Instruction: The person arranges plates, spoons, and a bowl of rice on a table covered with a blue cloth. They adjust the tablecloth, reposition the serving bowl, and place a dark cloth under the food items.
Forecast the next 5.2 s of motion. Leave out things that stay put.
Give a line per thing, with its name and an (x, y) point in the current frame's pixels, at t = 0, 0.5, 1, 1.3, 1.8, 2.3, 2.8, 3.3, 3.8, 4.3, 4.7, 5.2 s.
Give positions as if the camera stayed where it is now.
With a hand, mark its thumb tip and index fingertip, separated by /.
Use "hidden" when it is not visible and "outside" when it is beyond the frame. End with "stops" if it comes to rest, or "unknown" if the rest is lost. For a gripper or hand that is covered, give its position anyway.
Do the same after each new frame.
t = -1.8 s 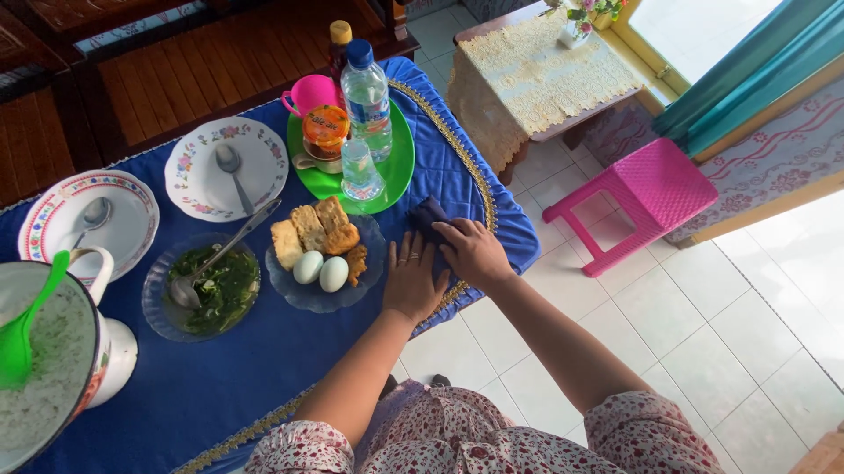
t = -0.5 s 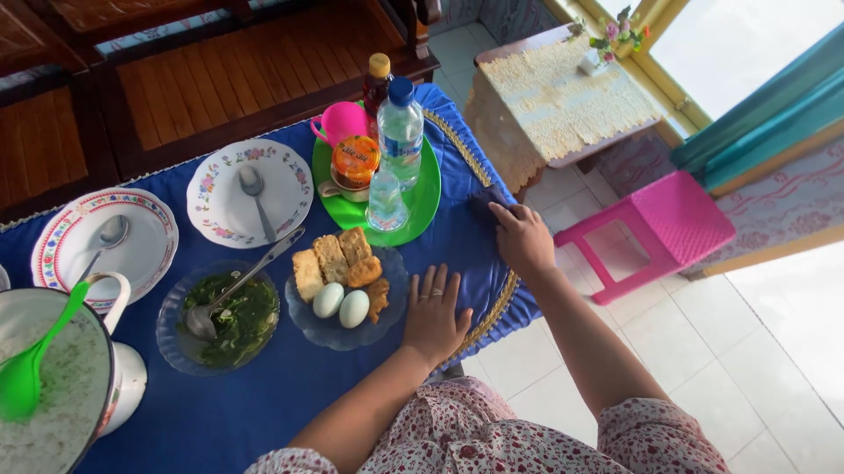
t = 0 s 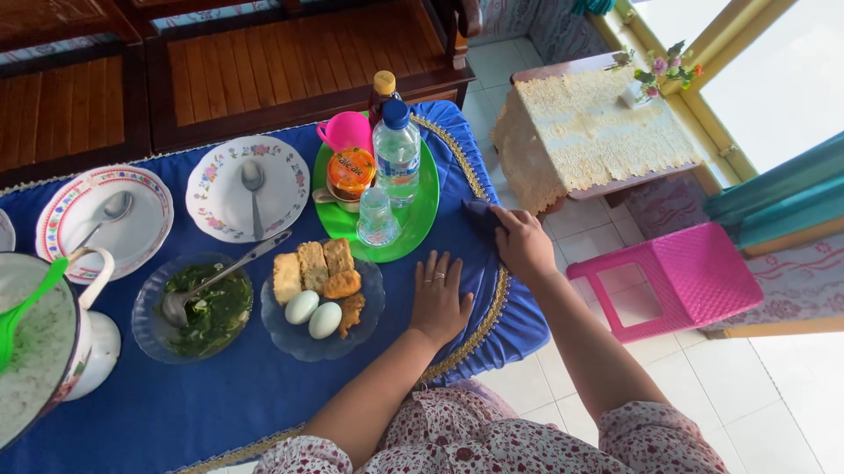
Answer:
dark folded cloth: (483, 216) (486, 196) (472, 157) (453, 139) (430, 121) (428, 111) (437, 113) (455, 129) (462, 148) (463, 158) (473, 160) (475, 178)
left hand: (470, 296)/(460, 260) (485, 274)/(470, 242) stops
right hand: (498, 232)/(493, 207) (504, 205)/(498, 182) (489, 172)/(482, 148) (472, 159)/(461, 134) (447, 139)/(434, 115) (442, 128)/(430, 105) (454, 129)/(442, 106) (463, 150)/(458, 119) (472, 169)/(467, 139) (472, 181)/(468, 149) (484, 184)/(481, 151) (485, 202)/(482, 170)

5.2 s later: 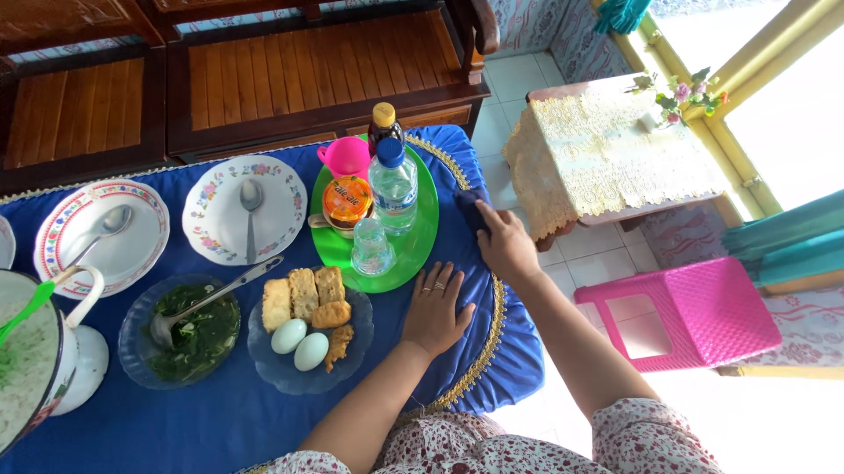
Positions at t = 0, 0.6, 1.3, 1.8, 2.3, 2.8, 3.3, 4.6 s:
dark folded cloth: (472, 208) (458, 195) (440, 318) (416, 337) (410, 318) stops
metal spoon: (251, 216) (251, 216) (251, 216) (251, 216) (251, 216) (251, 216) (260, 206) (282, 208)
left hand: (473, 306)/(461, 273) (472, 306)/(461, 273) (412, 317)/(414, 301) (256, 380)/(256, 364) (165, 397)/(118, 380) (126, 381)/(103, 362) (142, 356)/(144, 344) (156, 356)/(139, 346)
right hand: (481, 235)/(479, 202) (459, 224)/(458, 192) (435, 338)/(427, 295) (397, 348)/(399, 306) (281, 297)/(271, 268) (259, 224)/(256, 211) (251, 230)/(257, 210) (98, 250)/(88, 248)

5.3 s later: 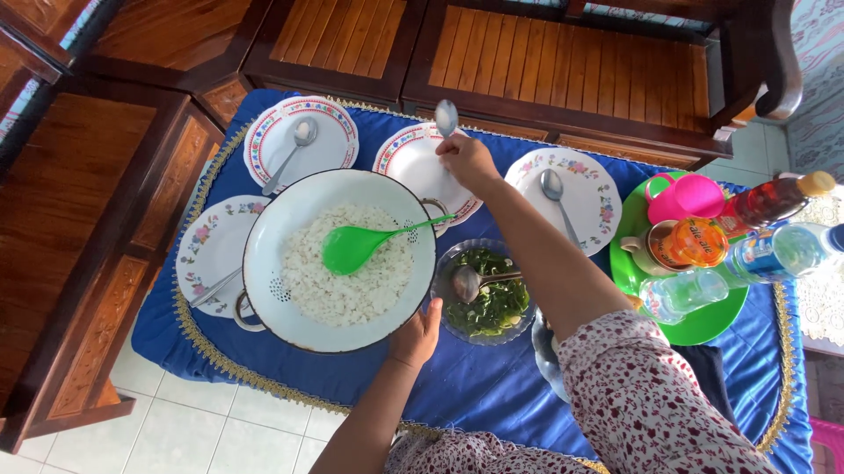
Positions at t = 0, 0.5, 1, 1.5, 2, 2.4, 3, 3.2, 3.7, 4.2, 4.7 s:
metal spoon: (447, 129) (441, 171) (444, 178) (448, 195) stops
metal ladle: (493, 278) (493, 278) (493, 278) (493, 278) (511, 280) (506, 278) (539, 306) (532, 312) (518, 304) (517, 290) (526, 333)
right hand: (442, 161)/(438, 154) (450, 183)/(450, 174) (456, 188)/(450, 183) (464, 184)/(469, 166) (565, 281)/(561, 267) (554, 283)/(552, 273) (589, 345)/(582, 318) (577, 344)/(565, 324) (556, 337)/(550, 315) (551, 324)/(547, 303) (575, 366)/(563, 342)

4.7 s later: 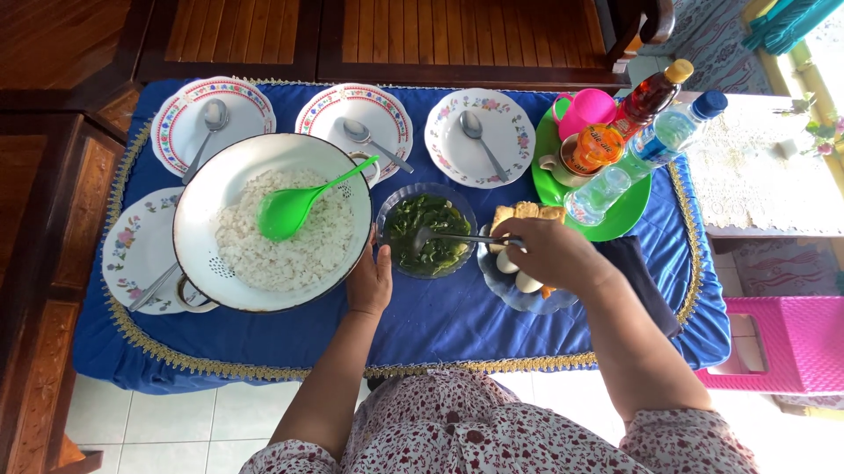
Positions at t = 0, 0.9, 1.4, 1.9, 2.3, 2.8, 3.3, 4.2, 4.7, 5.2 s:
metal ladle: (464, 238) (470, 228) (447, 230) (441, 216) (440, 218) (447, 207) stops
glass plate of eggs and fried food: (530, 265) (530, 265) (530, 265) (530, 265) (530, 265) (530, 265) (515, 252) (518, 254) stops
left hand: (386, 244)/(372, 224) (386, 243)/(371, 221) (385, 245)/(376, 224) (385, 245)/(366, 225) (382, 244)/(371, 223) (386, 241)/(368, 214) (378, 239)/(358, 222) (383, 244)/(362, 216) (391, 284)/(366, 249) (477, 287)/(460, 263)
right hand: (509, 253)/(497, 238) (519, 239)/(505, 222) (493, 229)/(478, 213) (476, 200)/(466, 192) (472, 201)/(463, 195) (546, 194)/(540, 171) (571, 265)/(585, 245) (562, 277)/(572, 257) (568, 273)/(574, 256) (577, 268)/(579, 248)

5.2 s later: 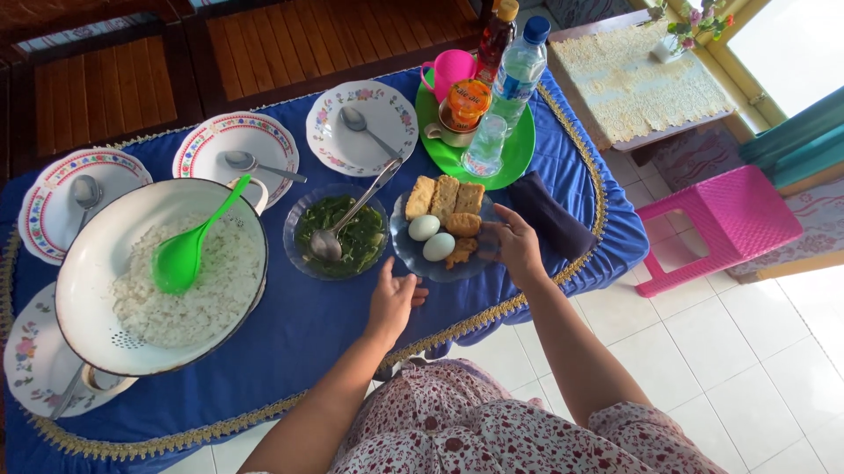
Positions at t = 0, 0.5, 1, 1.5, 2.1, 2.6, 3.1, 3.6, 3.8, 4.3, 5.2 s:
dark folded cloth: (550, 216) (550, 216) (550, 216) (537, 209) (521, 234) stops
metal spoon: (69, 392) (69, 392) (69, 392) (69, 392) (69, 392) (69, 392) (69, 392) (69, 392) (69, 392) (82, 370) (104, 333)
white enamel rice bowl with green scoop: (161, 276) (161, 276) (161, 276) (161, 276) (161, 276) (161, 276) (161, 276) (181, 280) (187, 278) (182, 280) (209, 267)
left hand: (412, 276)/(393, 259) (409, 268)/(393, 249) (408, 267)/(392, 247) (415, 269)/(398, 255) (412, 269)/(396, 253) (353, 307)/(356, 291) (88, 314)/(85, 285) (76, 286)/(76, 281) (48, 276)/(72, 272) (12, 284)/(68, 278) (123, 337)/(122, 328)
right hand: (498, 226)/(495, 206) (497, 234)/(495, 213) (494, 235)/(494, 213) (525, 215)/(526, 194) (507, 224)/(520, 206) (513, 202)/(519, 174) (279, 270)/(294, 231) (248, 284)/(258, 273) (251, 288)/(261, 278) (244, 291)/(258, 285) (195, 429)/(189, 417)

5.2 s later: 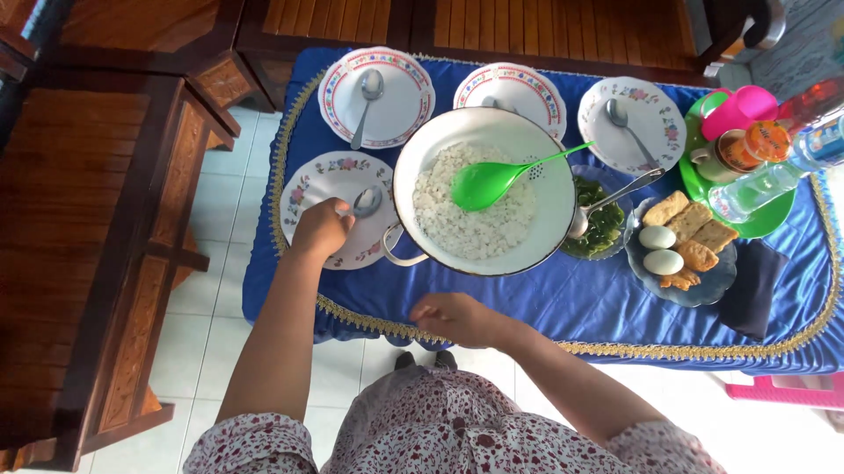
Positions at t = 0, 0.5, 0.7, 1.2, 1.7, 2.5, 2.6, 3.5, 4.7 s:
metal spoon: (353, 211) (352, 224) (341, 222) (353, 209) (360, 210) (351, 205) stops
left hand: (351, 220)/(345, 211) (350, 221)/(350, 219) (333, 193)/(331, 188) (356, 140)/(365, 128) (362, 132)/(370, 138) (376, 134)/(384, 137) (378, 135)/(383, 138) (323, 147)/(322, 138) (319, 129)/(322, 121)
right hand: (421, 327)/(412, 314) (343, 277)/(342, 259) (322, 256)/(336, 235) (360, 250)/(361, 235) (366, 248)/(368, 240) (369, 243)/(356, 226) (370, 242)/(356, 227) (358, 240)/(358, 220) (397, 268)/(398, 243)

